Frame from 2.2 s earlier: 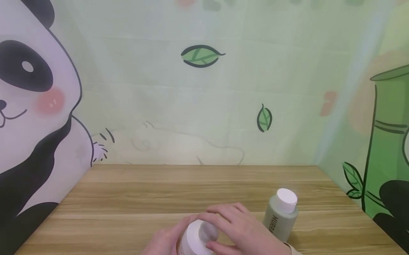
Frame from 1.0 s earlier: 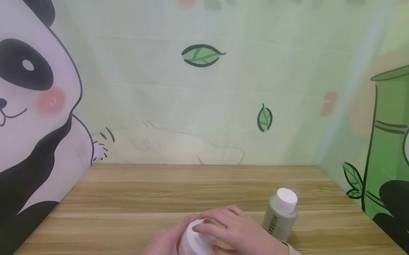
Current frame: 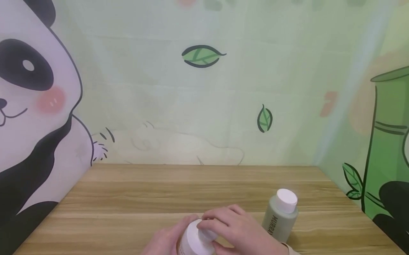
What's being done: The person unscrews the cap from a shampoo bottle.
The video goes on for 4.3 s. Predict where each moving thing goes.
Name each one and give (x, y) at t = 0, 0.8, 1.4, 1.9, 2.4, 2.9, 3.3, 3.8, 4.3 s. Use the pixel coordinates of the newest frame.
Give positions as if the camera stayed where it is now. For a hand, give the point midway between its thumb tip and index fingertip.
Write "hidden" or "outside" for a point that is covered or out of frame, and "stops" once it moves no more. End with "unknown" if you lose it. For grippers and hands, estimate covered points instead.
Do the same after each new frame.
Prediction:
white shampoo bottle: (193, 243) (193, 243) (192, 243) (193, 243) (193, 244) (194, 244) (195, 242) (193, 239) (183, 234)
small gray cap: (208, 233) (208, 231) (207, 233) (208, 230) (209, 234) (211, 229) (217, 222) (220, 210) (221, 201)
left hand: (202, 231) (201, 231) (202, 230) (202, 230) (202, 231) (201, 231) (202, 232) (197, 227) (188, 222)
right hand: (202, 227) (200, 223) (199, 227) (198, 221) (199, 226) (207, 229) (212, 215) (215, 204) (214, 195)

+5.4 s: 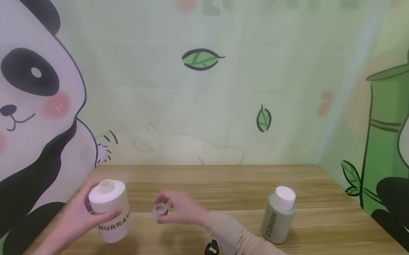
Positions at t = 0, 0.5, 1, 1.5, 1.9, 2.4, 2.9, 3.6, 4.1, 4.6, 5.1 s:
white shampoo bottle: (111, 212) (108, 220) (109, 224) (107, 227) (104, 229) (104, 229) (105, 229) (108, 229) stops
small gray cap: (160, 210) (151, 224) (151, 230) (151, 230) (150, 230) (150, 230) (152, 230) stops
left hand: (120, 191) (116, 198) (115, 202) (114, 205) (113, 209) (114, 209) (109, 204) (121, 188) (153, 183) (197, 189) (228, 188)
right hand: (159, 207) (150, 218) (149, 223) (151, 223) (150, 224) (151, 224) (149, 223) (182, 196) (214, 182) (246, 180) (261, 185)

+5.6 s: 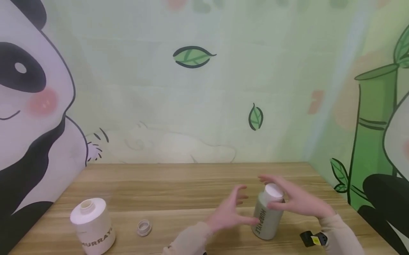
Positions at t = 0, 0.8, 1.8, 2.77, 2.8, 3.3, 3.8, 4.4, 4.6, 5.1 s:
green shampoo bottle: (268, 215) (273, 214) (252, 207) (188, 232) (187, 233) stops
wide white cap: (273, 193) (276, 194) (258, 188) (202, 214) (201, 214) (194, 221) (198, 219) (198, 220) (195, 227) (196, 222)
left hand: (246, 195) (269, 199) (253, 193) (200, 221) (199, 222) (191, 227) (194, 227) stops
right hand: (255, 185) (261, 188) (244, 184) (192, 210) (190, 211) (184, 216) (188, 213) (190, 214) (187, 220) (189, 213)

